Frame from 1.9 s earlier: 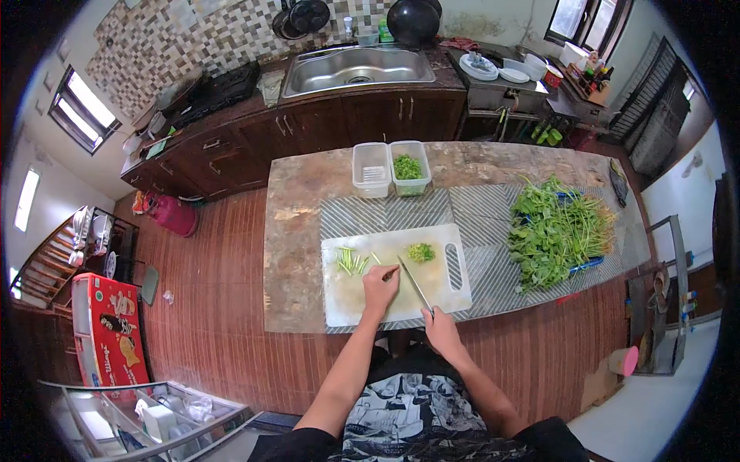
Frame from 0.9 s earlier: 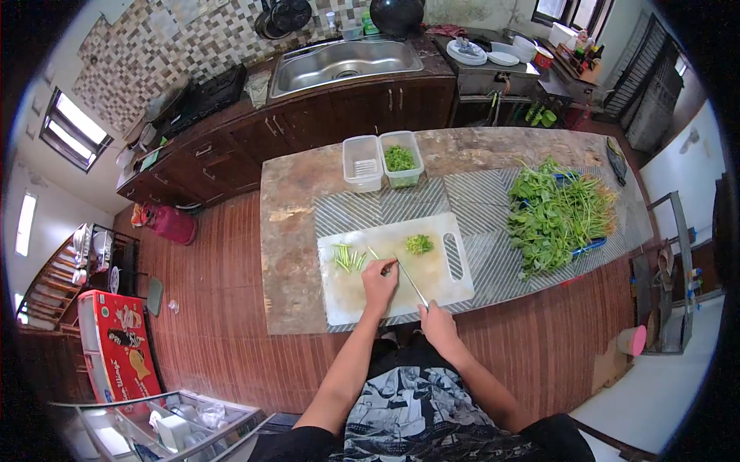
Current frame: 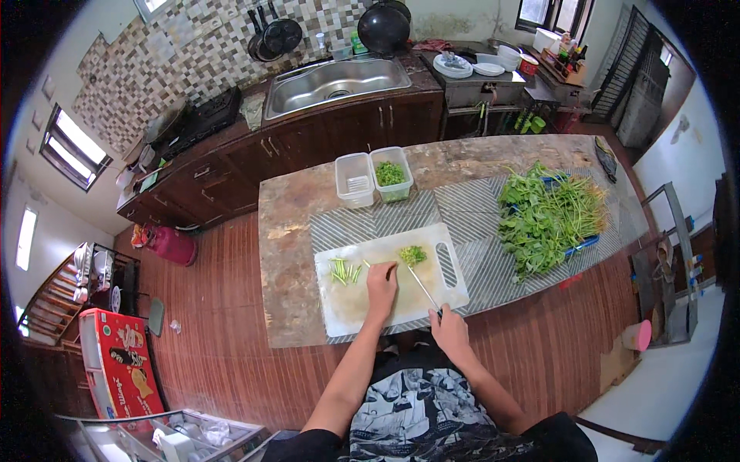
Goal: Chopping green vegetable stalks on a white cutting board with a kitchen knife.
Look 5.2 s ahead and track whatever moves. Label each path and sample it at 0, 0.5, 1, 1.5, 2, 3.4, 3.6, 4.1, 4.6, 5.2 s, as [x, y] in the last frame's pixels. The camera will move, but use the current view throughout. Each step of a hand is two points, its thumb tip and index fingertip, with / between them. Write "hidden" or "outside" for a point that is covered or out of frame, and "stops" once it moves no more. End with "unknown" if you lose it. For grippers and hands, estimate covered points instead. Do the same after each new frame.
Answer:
left hand: [395, 267]/[393, 263] [399, 277]/[396, 257] [395, 274]/[385, 254] [409, 268]/[400, 244] [430, 292]/[433, 270] [380, 266]/[374, 255] [377, 266]/[375, 264] [340, 294]/[340, 292] [342, 281]/[339, 282] [367, 278]/[364, 277]
right hand: [430, 311]/[442, 315] [433, 306]/[443, 311] [437, 306]/[447, 311] [439, 306]/[450, 311] [438, 305]/[448, 301] [445, 316]/[450, 318] stops

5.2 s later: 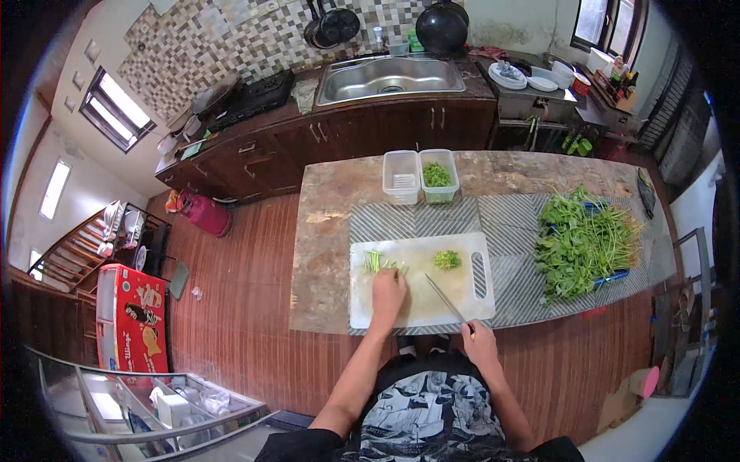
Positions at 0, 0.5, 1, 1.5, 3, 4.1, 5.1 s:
kitchen knife: [449, 304] [447, 306] [442, 303] [441, 305] [438, 302] [430, 300] [433, 299]
small bunch of green stalk pieces: [399, 270] [407, 277] stops
left hand: [399, 276]/[395, 275] [409, 282]/[405, 283] [414, 281]/[413, 276] stops
right hand: [463, 325]/[468, 327] [461, 326]/[467, 328] [448, 322]/[456, 325] [447, 320]/[454, 327] [441, 323]/[449, 329] [433, 320]/[443, 324] [435, 318]/[443, 323]

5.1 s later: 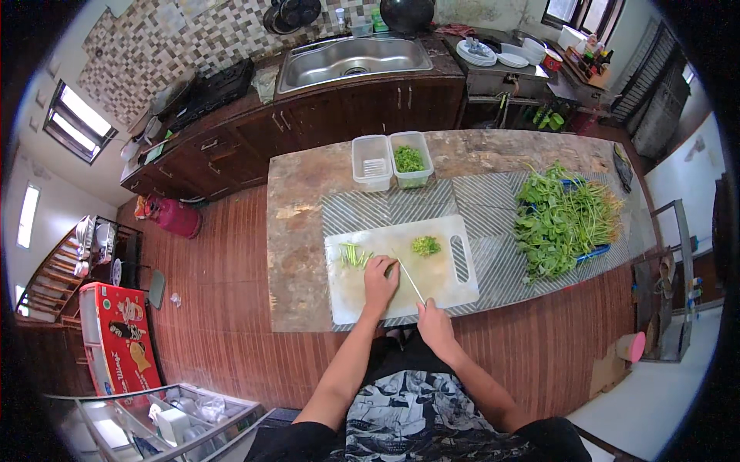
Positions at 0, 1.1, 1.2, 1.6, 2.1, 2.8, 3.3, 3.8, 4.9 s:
kitchen knife: [414, 285] [409, 274] [409, 273] [409, 266] [409, 261] [418, 269] [423, 265] stops
small bunch of green stalk pieces: [390, 267] [391, 267] [391, 266] [392, 259] [393, 255] [392, 250] [394, 246] stops
left hand: [396, 266]/[394, 262] [397, 267]/[394, 264] [397, 268]/[393, 264] [398, 261]/[394, 257] [398, 254]/[394, 250] [398, 250]/[395, 246] [400, 245]/[397, 243] stops
right hand: [418, 304]/[427, 309] [415, 293]/[424, 297] [416, 292]/[425, 297] [416, 284]/[425, 290] [417, 278]/[426, 281] [427, 289]/[437, 292] stops

